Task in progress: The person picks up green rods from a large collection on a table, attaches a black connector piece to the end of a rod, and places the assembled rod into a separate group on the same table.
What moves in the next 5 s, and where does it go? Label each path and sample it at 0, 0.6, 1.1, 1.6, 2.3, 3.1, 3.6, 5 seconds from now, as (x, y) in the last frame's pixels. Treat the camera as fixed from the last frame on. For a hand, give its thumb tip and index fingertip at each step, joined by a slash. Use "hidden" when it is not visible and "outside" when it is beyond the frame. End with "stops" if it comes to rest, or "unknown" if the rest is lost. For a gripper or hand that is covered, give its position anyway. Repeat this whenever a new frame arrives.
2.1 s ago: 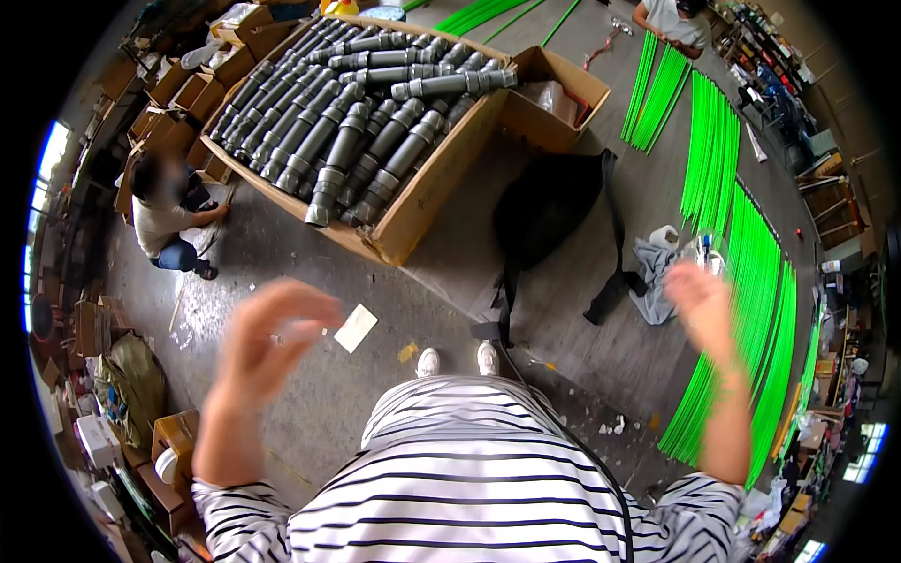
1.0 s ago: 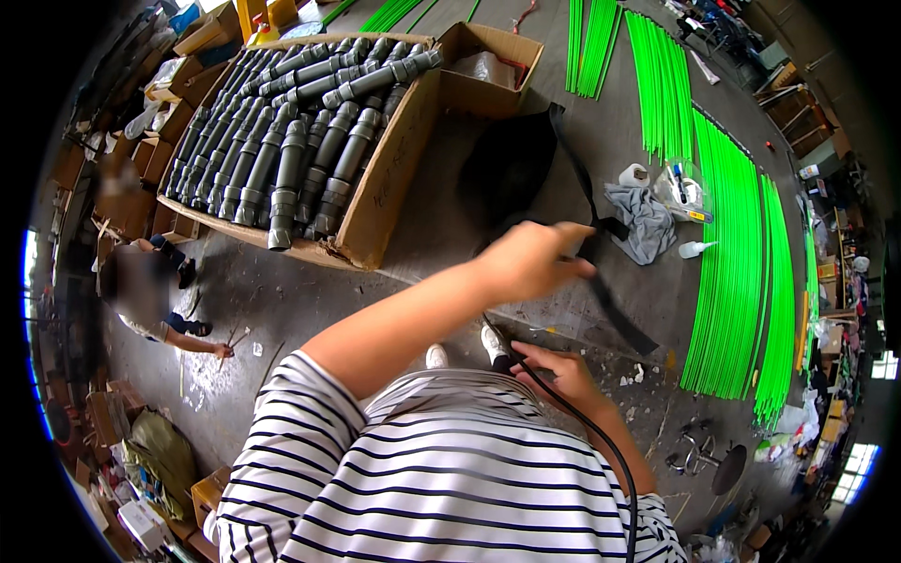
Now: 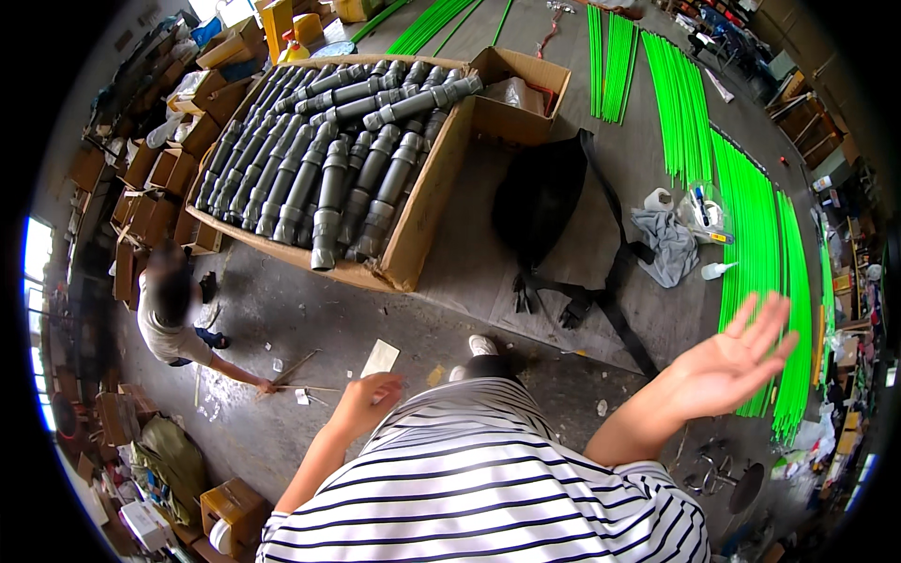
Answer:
black waist bag: (539, 197) (539, 197) (540, 199) (639, 258) (653, 267) (678, 279) (709, 314) hidden
left hand: (396, 396)/(400, 379) (349, 435)/(342, 425) (364, 444)/(360, 435) (342, 438)/(340, 430) (577, 378)/(614, 363) (613, 402)/(622, 393) (630, 338)/(627, 296) (402, 523)/(402, 526)
right hand: (784, 372)/(795, 324) (535, 205)/(572, 211) (544, 204)/(543, 213) (639, 276)/(636, 271) (645, 257)/(636, 256) (664, 287)/(656, 283) (679, 322)/(673, 323) (652, 472)/(658, 475)

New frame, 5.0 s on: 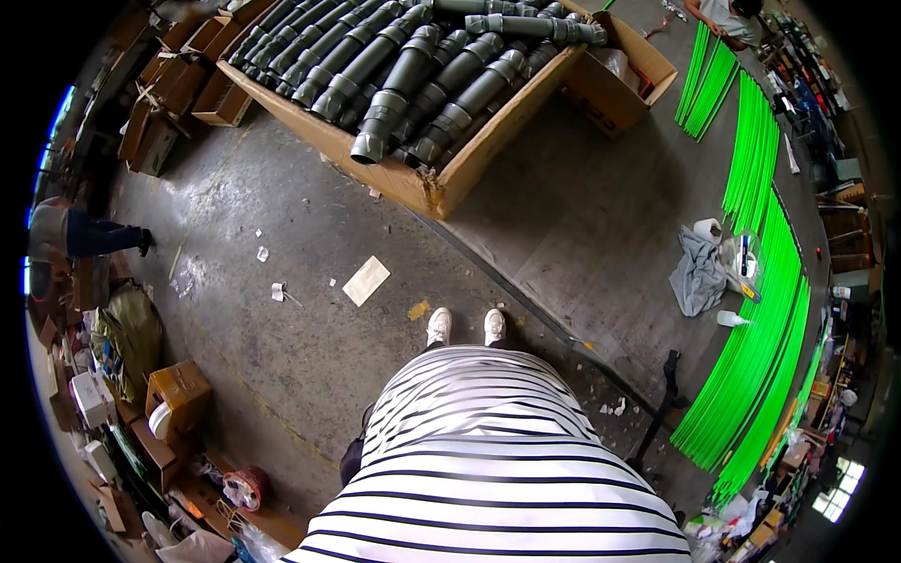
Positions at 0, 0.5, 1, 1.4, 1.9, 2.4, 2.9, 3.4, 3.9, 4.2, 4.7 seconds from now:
left hand: (348, 459)/(347, 462) (342, 424)/(339, 430) (344, 457)/(343, 469) (412, 440)/(414, 422) (391, 406)/(417, 389) (392, 394)/(381, 407) (395, 397)/(378, 407) (406, 374)/(398, 382) (466, 355)/(453, 361) (471, 340)/(452, 336) (611, 442)/(607, 429)
right hand: (602, 481)/(606, 486) (603, 440)/(595, 446) (704, 385)/(688, 395) (649, 314)/(605, 330) (522, 314)/(510, 351) (451, 368)/(470, 401) (440, 374)/(455, 396) (411, 373)/(423, 404) (543, 398)/(511, 409) (576, 444)/(552, 445) (583, 522)/(577, 518)

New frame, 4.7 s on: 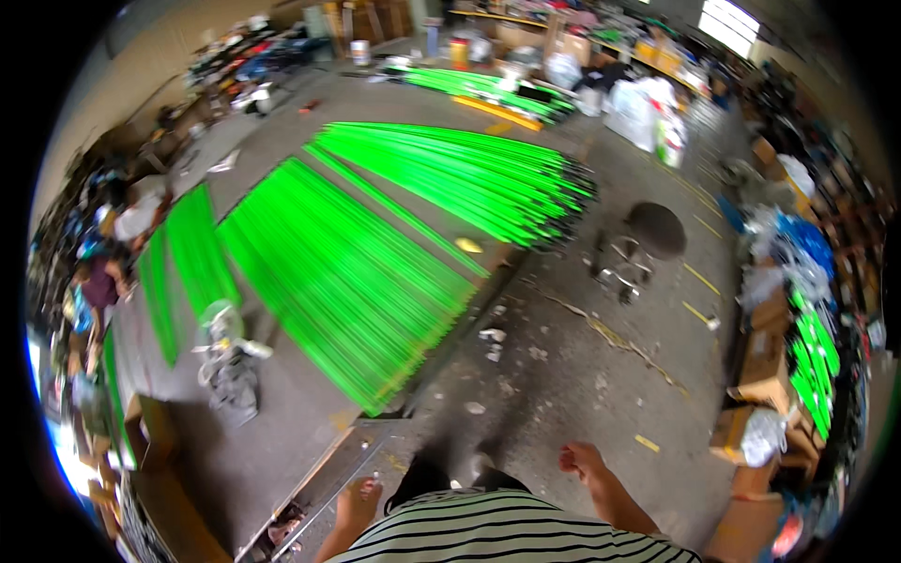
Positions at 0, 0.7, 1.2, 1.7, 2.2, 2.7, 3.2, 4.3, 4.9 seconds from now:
yellow-handled knife: (469, 245) (469, 245) (469, 245) (469, 245) (469, 245) (469, 245) (469, 245) (585, 127) (586, 128)
left hand: (379, 487)/(373, 485) (440, 380)/(436, 375) (529, 360)/(527, 360) (549, 389)/(543, 389) (470, 466)/(465, 466) (526, 477)/(530, 476) (502, 294)/(491, 296) (468, 223)/(449, 227) (475, 199)/(457, 228)
right hand: (566, 442)/(560, 450) (539, 535)/(542, 541) (473, 562)/(470, 562) (569, 521)/(565, 523) (593, 325)/(591, 327) (652, 327)/(652, 323) (618, 200)/(616, 198) (578, 136)/(583, 136) (546, 172)/(551, 165)

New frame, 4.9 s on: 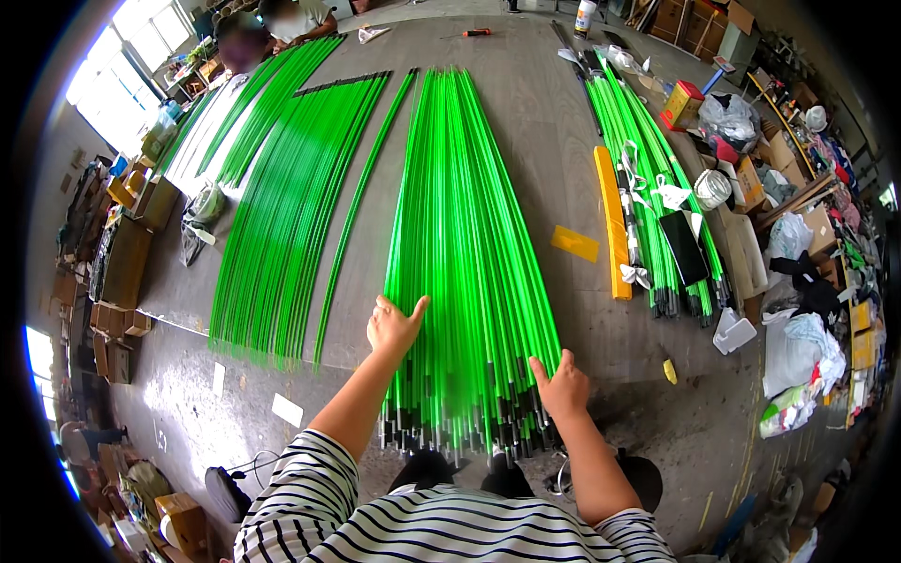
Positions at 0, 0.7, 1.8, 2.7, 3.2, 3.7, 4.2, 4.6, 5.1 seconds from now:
bundle of green rods with black ends: (462, 260) (537, 259) (551, 296) (544, 301) stops
yellow-handled knife: (669, 370) (669, 370) (669, 370) (669, 370) (669, 370) (669, 370) (659, 357) (648, 344) (411, 450)
round wheeled stool: (639, 481) (639, 481) (616, 498) (493, 477) (432, 458) hidden hidden hidden hidden
single green rod with black end: hidden hidden hidden hidden hidden hidden hidden (461, 299) (387, 355)
left hand: (425, 300)/(384, 303) (520, 304)/(474, 288) (468, 299)/(460, 285) (498, 312)/(488, 290) (486, 309)/(482, 292) (465, 367)/(458, 351) (466, 351)/(450, 345) (450, 366)/(453, 367) (380, 428)/(394, 426)
right hand: (533, 362)/(565, 357) (575, 371)/(597, 365) (581, 499)/(577, 485) (504, 536)/(506, 528) (504, 495)/(509, 496) (515, 455)/(519, 452) (674, 339)/(679, 335) (640, 367)/(641, 357) (397, 443)/(399, 440)

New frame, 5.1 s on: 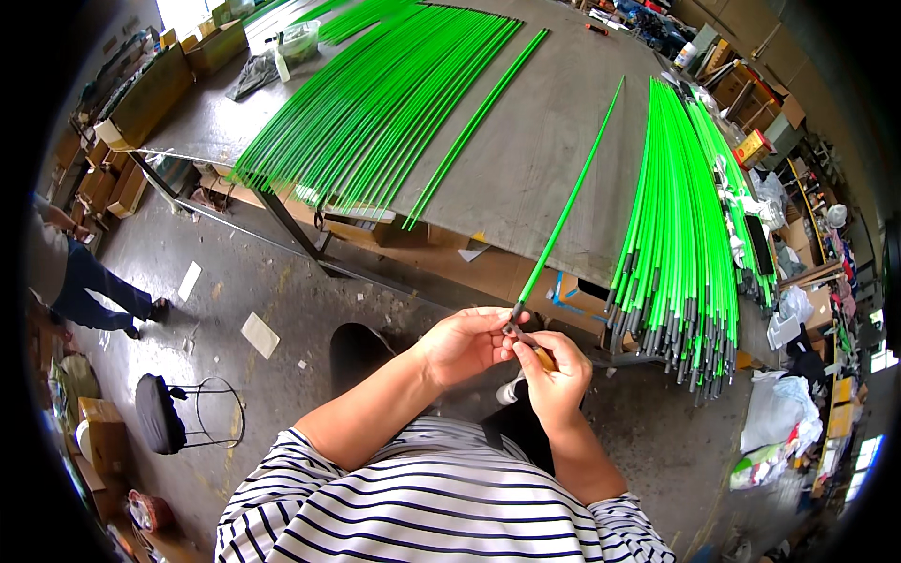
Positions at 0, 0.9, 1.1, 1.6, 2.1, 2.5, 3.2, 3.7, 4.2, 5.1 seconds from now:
yellow-handled knife: (541, 356) (550, 355) (564, 328) (590, 269) (607, 226) stops
single green rod with black end: (573, 200) (576, 202) (576, 202) (550, 180) (701, 309) (696, 323) (693, 321) (696, 318) (609, 309) (615, 329)
left hand: (506, 314)/(525, 317) (520, 313)/(537, 320) (521, 310)/(537, 320) (496, 301)/(508, 307) (507, 340)/(508, 321) (509, 343)/(508, 324) (508, 342)/(507, 327) (500, 334)/(501, 328) (265, 325)/(275, 327) (228, 346)/(238, 347)
right hand: (523, 342)/(527, 338) (534, 341)/(537, 335) (539, 339)/(539, 338) (578, 214)/(591, 220) (536, 327)/(538, 316) (543, 336)/(545, 323) unknown

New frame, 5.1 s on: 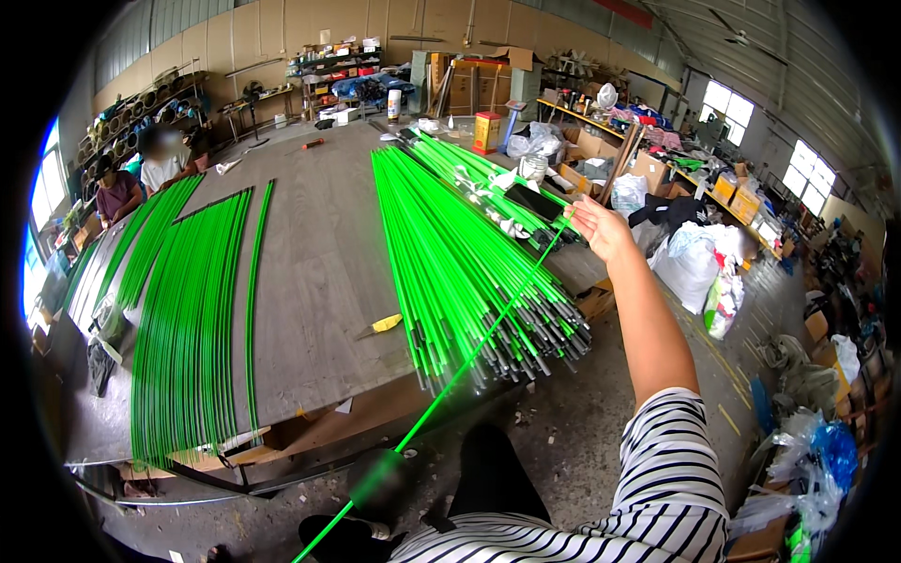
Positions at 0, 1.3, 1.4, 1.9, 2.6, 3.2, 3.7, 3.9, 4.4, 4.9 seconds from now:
single green rod with black end: (439, 398) (353, 511) (314, 531) (278, 306) (332, 286) (340, 294) (335, 275) (319, 290) stops
right hand: (583, 198)/(576, 201) (613, 310)/(610, 306) (579, 384)/(577, 385) (403, 486)/(401, 493) (385, 401)/(376, 414) (451, 466)/(449, 477) (462, 470)/(457, 477) (467, 467)/(464, 474) (434, 480)/(448, 488) (436, 478)/(448, 488)

